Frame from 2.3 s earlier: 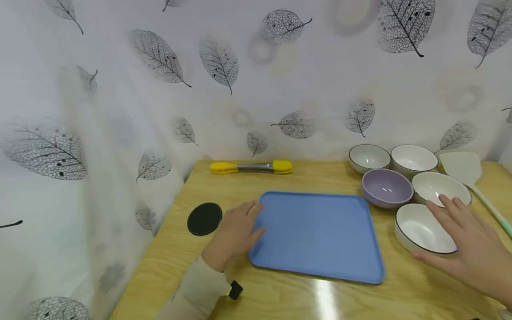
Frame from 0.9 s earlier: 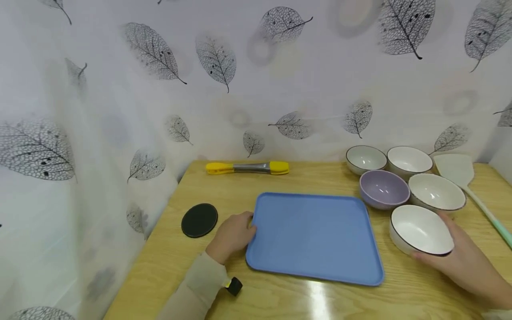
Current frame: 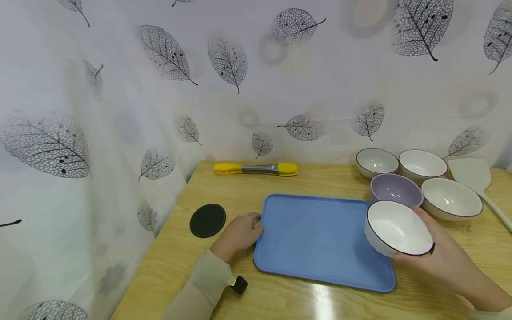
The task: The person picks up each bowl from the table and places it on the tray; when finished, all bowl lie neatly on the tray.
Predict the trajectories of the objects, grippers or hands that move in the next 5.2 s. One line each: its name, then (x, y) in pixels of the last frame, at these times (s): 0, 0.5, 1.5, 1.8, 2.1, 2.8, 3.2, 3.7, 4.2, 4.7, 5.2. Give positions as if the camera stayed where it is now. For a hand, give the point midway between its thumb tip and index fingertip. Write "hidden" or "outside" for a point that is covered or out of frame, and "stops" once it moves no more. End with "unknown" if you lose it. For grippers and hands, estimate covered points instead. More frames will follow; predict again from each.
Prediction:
white bowl with dark rim: (398, 229) (353, 218) (299, 196) (288, 199) (286, 201) stops
right hand: (406, 228) (360, 217) (304, 192) (292, 196) (290, 197) (287, 200) (286, 200) (289, 197) (312, 198) (350, 189) (398, 182)

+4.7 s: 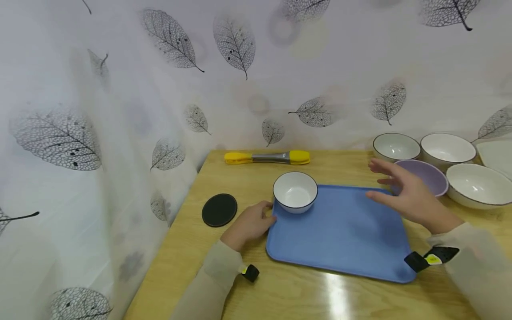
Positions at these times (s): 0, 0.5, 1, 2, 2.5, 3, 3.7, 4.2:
cream bowl with patterned rim: (479, 186) (479, 186) (479, 186) (476, 183) (480, 182) (467, 178) (444, 172) (402, 194)
right hand: (367, 178) (421, 170) (488, 161) (483, 180) (487, 177) unknown

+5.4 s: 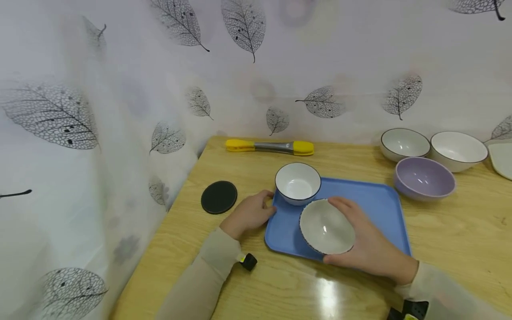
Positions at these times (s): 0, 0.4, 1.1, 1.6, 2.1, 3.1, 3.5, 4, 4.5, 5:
cream bowl with patterned rim: (327, 228) (313, 227) (302, 228) (297, 230) stops
purple bowl: (425, 178) (425, 178) (425, 178) (425, 178) (425, 178) (425, 178) (425, 178) (425, 178) (433, 179) (436, 178)
right hand: (326, 229) (311, 228) (299, 230) (296, 232) (292, 235) (341, 200) (397, 175) (443, 170) (425, 176) (430, 175)

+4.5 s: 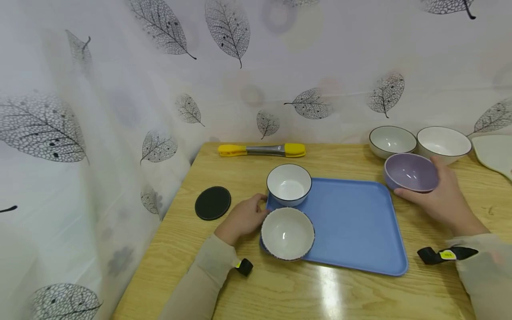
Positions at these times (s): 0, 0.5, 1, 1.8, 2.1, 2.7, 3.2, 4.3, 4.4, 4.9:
purple bowl: (411, 174) (413, 174) (412, 176) (372, 187) (358, 190) (340, 189) (339, 186) stops
right hand: (412, 171) (417, 170) (415, 174) (375, 186) (360, 189) (341, 187) (340, 185) (342, 182) (347, 178) (373, 170)

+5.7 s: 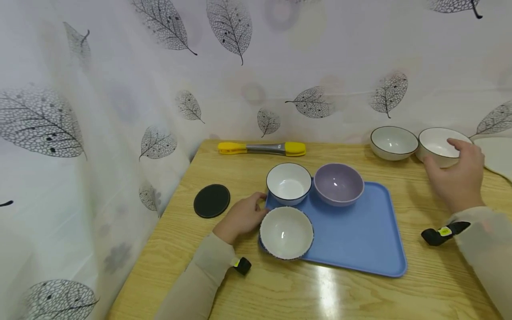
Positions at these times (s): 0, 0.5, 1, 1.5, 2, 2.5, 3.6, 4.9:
wide white bowl with dark rim: (443, 146) (443, 146) (443, 145) (442, 144) (442, 144) (450, 145) (458, 144) (382, 212)
right hand: (439, 147) (458, 145) (456, 147) (451, 141) (449, 140) (459, 140) (476, 141) (388, 212)

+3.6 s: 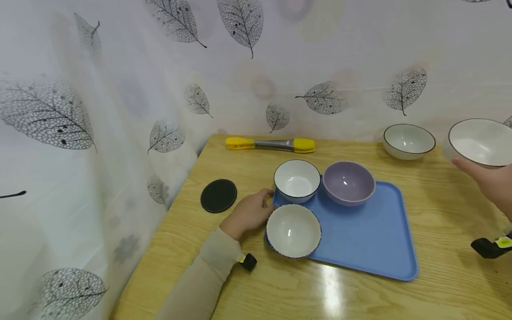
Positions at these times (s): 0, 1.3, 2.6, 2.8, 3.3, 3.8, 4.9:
wide white bowl with dark rim: (481, 145) (395, 214) (359, 236) stops
right hand: (501, 142) (401, 214) (361, 237) (360, 238) (358, 240) (371, 224) (417, 160)

